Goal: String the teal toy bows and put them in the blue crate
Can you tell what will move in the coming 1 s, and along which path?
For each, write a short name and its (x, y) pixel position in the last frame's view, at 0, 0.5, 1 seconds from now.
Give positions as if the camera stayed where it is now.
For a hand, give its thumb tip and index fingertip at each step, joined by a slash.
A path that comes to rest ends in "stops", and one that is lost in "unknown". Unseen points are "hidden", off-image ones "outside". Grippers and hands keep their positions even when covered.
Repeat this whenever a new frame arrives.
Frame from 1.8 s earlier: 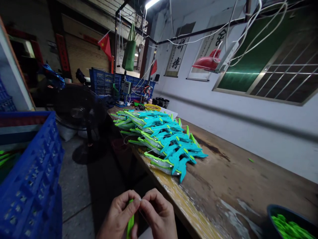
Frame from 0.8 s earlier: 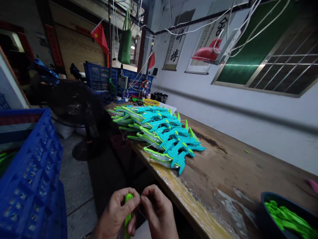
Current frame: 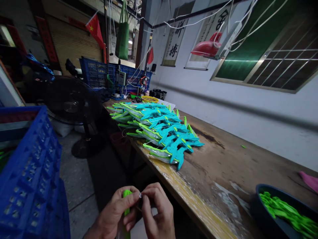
teal toy bow with green tips: (126, 216) (126, 218) (124, 222)
white bow string: (140, 199) (137, 201) (143, 209)
right hand: (147, 196)/(142, 199) (141, 197)/(136, 198) (161, 215)/(160, 222)

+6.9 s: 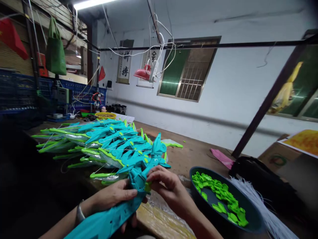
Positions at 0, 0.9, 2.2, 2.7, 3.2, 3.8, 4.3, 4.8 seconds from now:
teal toy bow with green tips: (138, 184) (136, 192) (151, 206) hidden hidden (133, 193) (130, 196) (130, 199)
small green plastic cap: (148, 187) (140, 192) hidden hidden hidden hidden hidden hidden
small green plastic cap: hidden hidden hidden hidden hidden (144, 195) (133, 197) (137, 201)
left hand: (139, 190)/(145, 188) (143, 203)/(147, 189) (145, 237)/(141, 238) unknown
right hand: (149, 184)/(148, 186) (144, 193)/(136, 182) (152, 233)/(148, 216) (194, 185)/(193, 185) (199, 182)/(203, 187) (146, 200)/(151, 205) (136, 200)/(133, 199) (133, 207)/(133, 189)

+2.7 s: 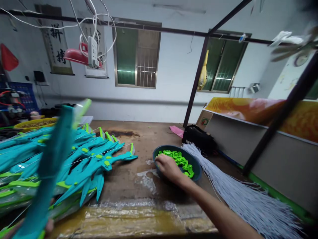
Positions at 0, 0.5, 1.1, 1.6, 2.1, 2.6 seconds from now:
teal toy bow with green tips: hidden hidden (62, 236) outside outside outside
small green plastic cap: hidden hidden (76, 231) outside outside outside
right hand: (155, 168)/(155, 167) (162, 161)/(165, 163) (79, 237)/outside outside outside outside

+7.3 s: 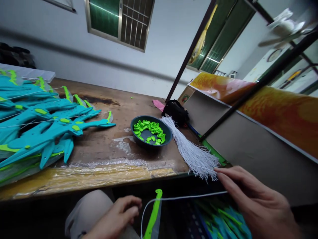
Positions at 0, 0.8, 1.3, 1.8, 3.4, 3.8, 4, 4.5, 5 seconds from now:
teal toy bow with green tips: (153, 219) (155, 214) (155, 216) (154, 217) outside hidden hidden hidden hidden
white bow string: (184, 197) (176, 198) (172, 198) (167, 196) hidden hidden hidden hidden hidden
left hand: (141, 212)/(143, 206) (161, 190)/(161, 191) (163, 193)/(162, 188) (163, 194)/(162, 189) outside unknown

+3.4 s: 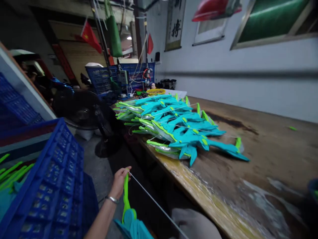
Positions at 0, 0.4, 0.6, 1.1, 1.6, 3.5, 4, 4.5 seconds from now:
teal toy bow with green tips: (129, 219) (121, 188) (108, 185) (97, 189) (83, 179) hidden hidden (122, 184)
white bow string: hidden (130, 174) (119, 172) (103, 170) (90, 178) hidden (122, 160) (131, 171)
left hand: (130, 166)/(130, 172) (125, 161)/(129, 171) (114, 164)/(119, 173) (96, 167)/(101, 170) (79, 174)/(83, 175) (107, 162)/(115, 165) unknown

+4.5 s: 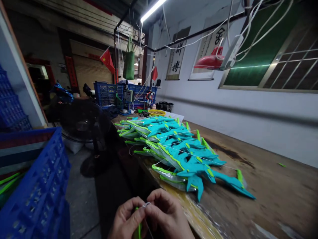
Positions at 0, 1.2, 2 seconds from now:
teal toy bow with green tips: (138, 226) outside outside
white bow string: (146, 206) (157, 238) (156, 215)
left hand: (145, 206)/(147, 215) (155, 212)/(152, 223) (152, 212)/(151, 224)
right hand: (148, 204)/(150, 205) (159, 211)/(159, 219) (163, 212)/(159, 224)

